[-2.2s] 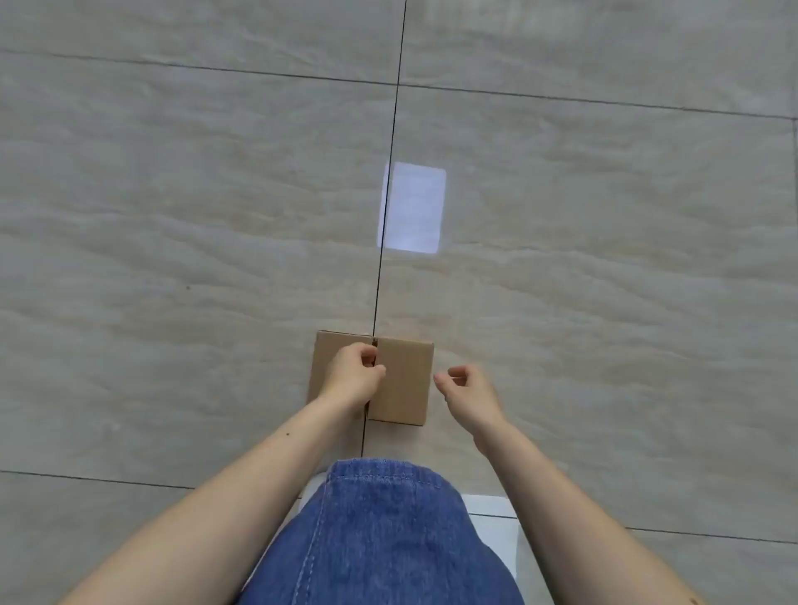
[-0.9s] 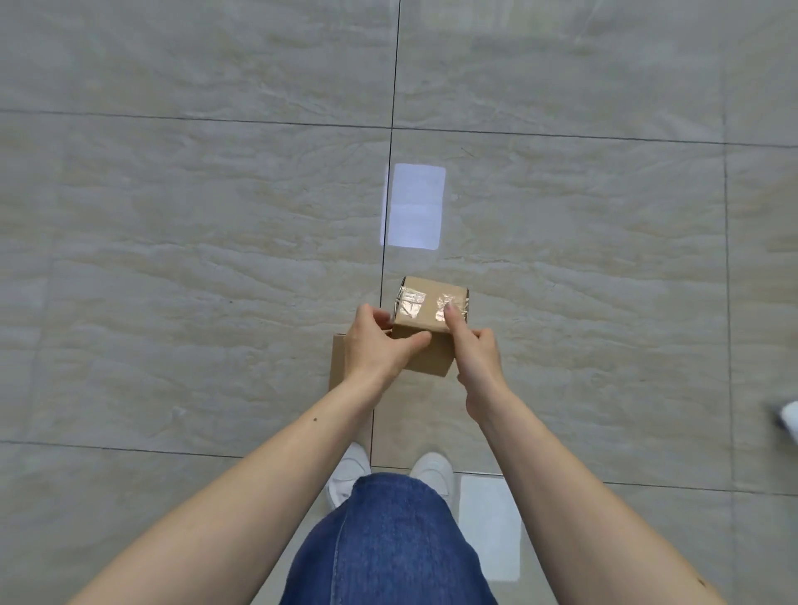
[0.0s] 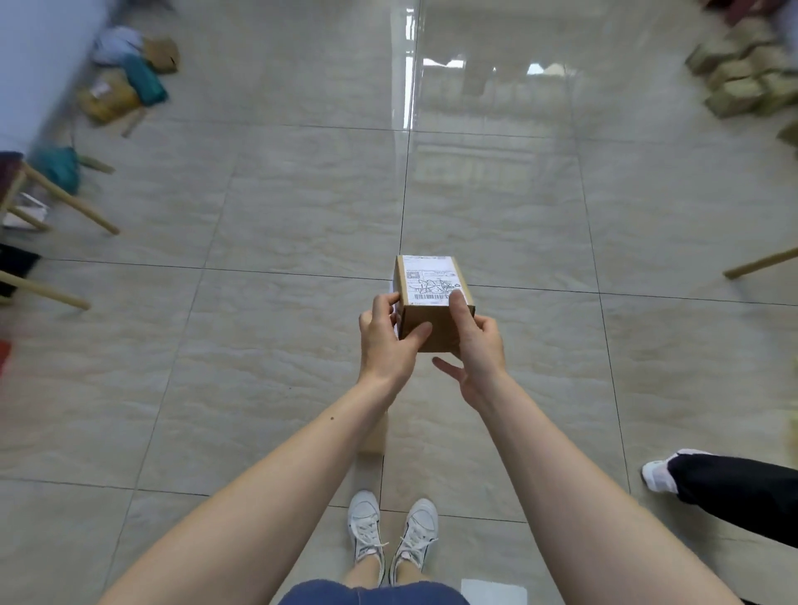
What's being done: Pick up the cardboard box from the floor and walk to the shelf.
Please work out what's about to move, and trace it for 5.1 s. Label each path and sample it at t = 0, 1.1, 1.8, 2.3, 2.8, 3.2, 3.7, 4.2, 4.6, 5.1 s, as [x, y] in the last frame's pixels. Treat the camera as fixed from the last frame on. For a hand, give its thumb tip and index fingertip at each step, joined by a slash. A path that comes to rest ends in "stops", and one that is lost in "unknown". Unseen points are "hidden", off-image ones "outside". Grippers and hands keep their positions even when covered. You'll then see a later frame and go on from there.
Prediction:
small cardboard box with white label: [433, 302] [501, 257] [568, 183] [652, 98] outside outside outside outside outside outside
left hand: [428, 327]/[406, 298] [465, 218]/[451, 219] [535, 131]/[469, 157] [620, 82]/[587, 91] outside outside outside outside outside outside
right hand: [450, 292]/[454, 315] [570, 225]/[549, 231] [641, 149]/[620, 174] [685, 82]/[657, 124] outside outside outside outside outside outside

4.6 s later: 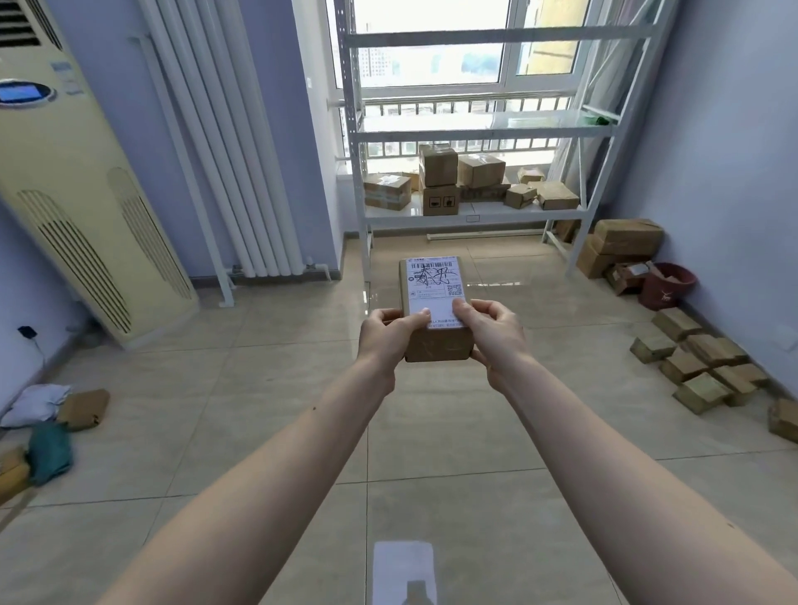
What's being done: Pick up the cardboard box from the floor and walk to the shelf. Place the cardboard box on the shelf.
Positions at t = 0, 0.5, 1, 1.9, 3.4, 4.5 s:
small cardboard box with white label: [435, 308] [426, 224] [406, 175] [409, 137] [398, 110] [397, 115]
left hand: [429, 313]/[406, 313] [420, 226]/[404, 232] [401, 175]/[390, 182] [405, 135]/[396, 140] [395, 107]/[392, 113] [395, 113]/[389, 118]
right hand: [452, 300]/[463, 304] [436, 217]/[445, 223] [414, 169]/[420, 175] [414, 131]/[420, 139] [400, 108]/[406, 112] [398, 107]/[407, 117]

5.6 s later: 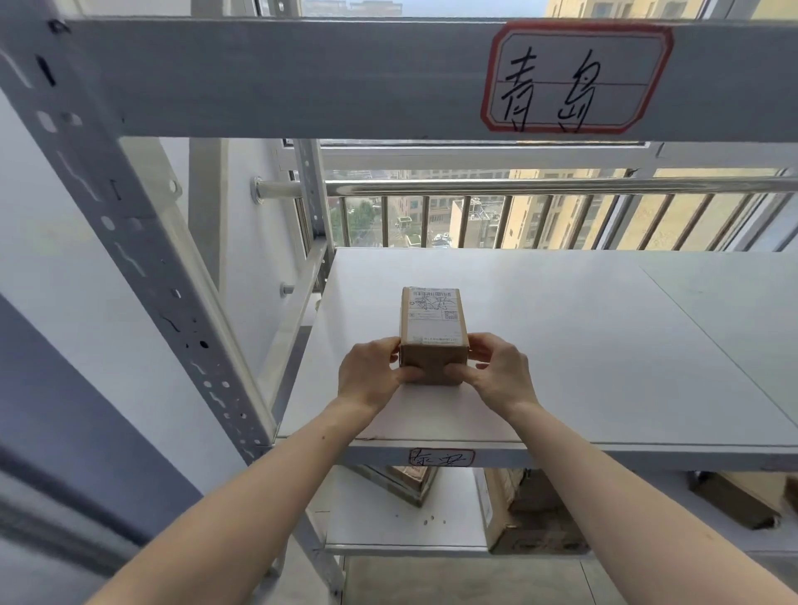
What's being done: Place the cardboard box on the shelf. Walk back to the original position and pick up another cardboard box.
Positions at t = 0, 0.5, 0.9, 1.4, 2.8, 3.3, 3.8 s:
small cardboard box with white label: [434, 333] [432, 315] [430, 317] [430, 317] hidden hidden hidden
left hand: [424, 367]/[409, 352] [421, 347]/[410, 334] [414, 352]/[392, 330] [372, 348]/[351, 328] unknown
right hand: [448, 370]/[459, 338] [444, 350]/[455, 324] [445, 342]/[481, 317] [443, 356]/[454, 340] outside unknown

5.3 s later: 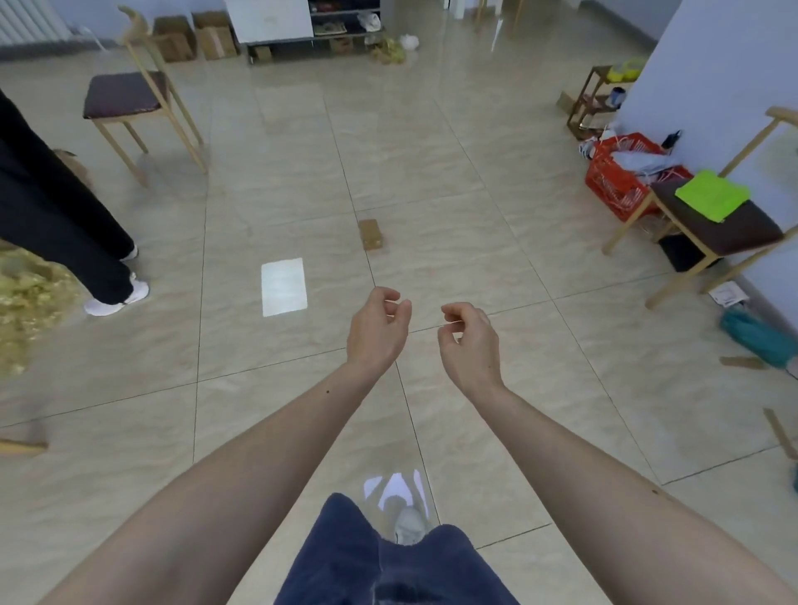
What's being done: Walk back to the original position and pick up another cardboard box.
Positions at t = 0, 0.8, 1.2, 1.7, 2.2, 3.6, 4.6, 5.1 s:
left hand: [406, 299]/[400, 297] [352, 144]/[350, 148] [344, 92]/[342, 97] [330, 60]/[331, 65] [358, 48]/[360, 54] [412, 78]/[416, 85] [385, 177]/[392, 184] [376, 224]/[389, 236]
right hand: [449, 328]/[442, 309] [384, 161]/[381, 151] [371, 110]/[369, 103] [353, 83]/[355, 79] [371, 77]/[376, 75] [384, 94]/[390, 100] [365, 180]/[360, 189] [367, 224]/[356, 235]

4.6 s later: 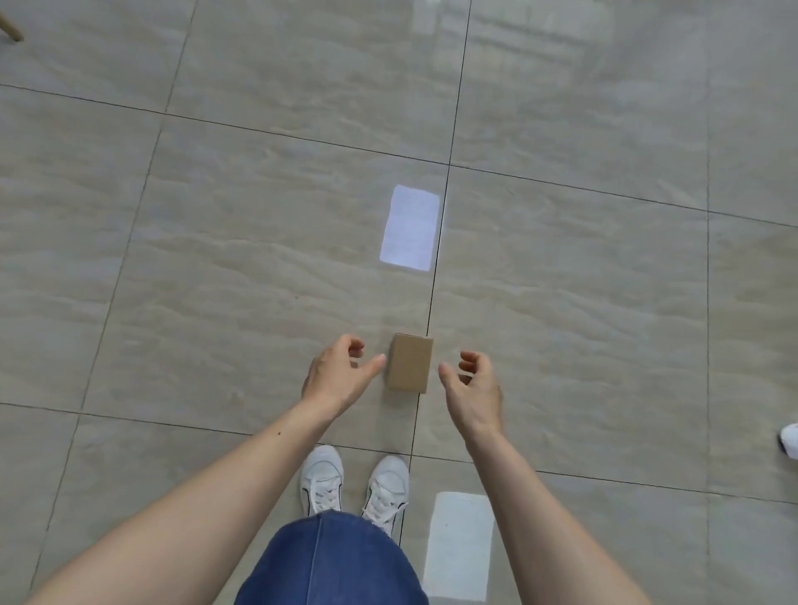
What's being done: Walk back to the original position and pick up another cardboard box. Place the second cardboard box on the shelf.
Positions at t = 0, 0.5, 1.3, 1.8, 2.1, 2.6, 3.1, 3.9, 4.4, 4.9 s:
small cardboard box with white label: [409, 363] [409, 363] [410, 359] [413, 341] [464, 273] hidden hidden hidden hidden hidden
left hand: [382, 354]/[363, 346] [398, 363]/[373, 346] [408, 362]/[398, 351] [406, 353]/[380, 311] [439, 313]/[397, 207] unknown
right hand: [443, 363]/[459, 353] [416, 373]/[440, 369] [418, 358]/[420, 360] [423, 342]/[444, 332] [458, 289]/[493, 266] unknown

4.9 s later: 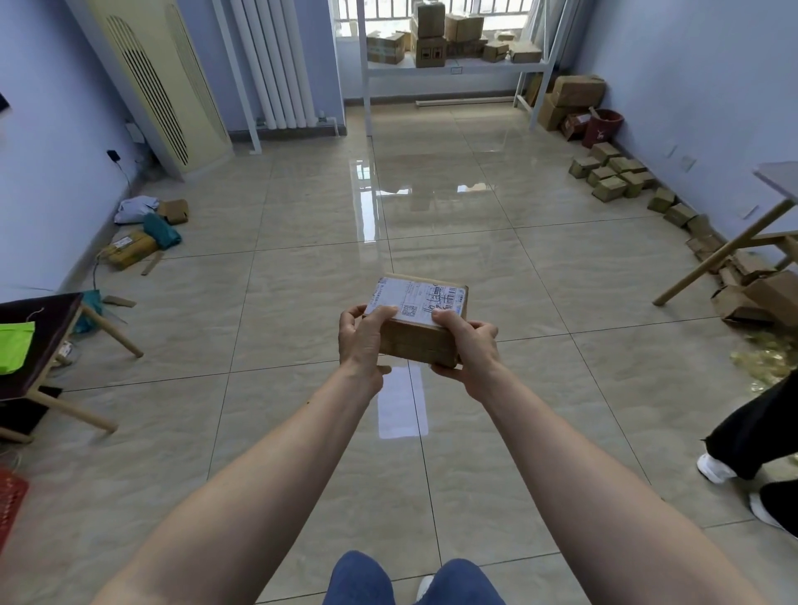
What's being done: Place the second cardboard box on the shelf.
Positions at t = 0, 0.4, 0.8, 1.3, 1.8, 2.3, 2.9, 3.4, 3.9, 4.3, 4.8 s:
small cardboard box with white label: [418, 319] [422, 326] [410, 313] [404, 290] [399, 238] [414, 168] [400, 103] [411, 72] [410, 50] [402, 31] [407, 15]
left hand: [396, 308]/[376, 306] [396, 313]/[398, 313] [392, 305]/[375, 311] [384, 277]/[376, 284] [384, 225]/[375, 225] [406, 159]/[396, 162] [392, 97]/[389, 100] [406, 62]/[396, 72] [405, 42]/[404, 46] [397, 24]/[397, 29] [403, 10]/[402, 11]
right hand: [433, 314]/[458, 326] [450, 309]/[447, 314] [424, 304]/[449, 305] [420, 280]/[427, 284] [412, 227]/[420, 232] [427, 161]/[429, 160] [408, 97]/[411, 94] [418, 66]/[422, 68] [416, 45]/[419, 47] [408, 26]/[411, 30] [412, 12]/[415, 16]

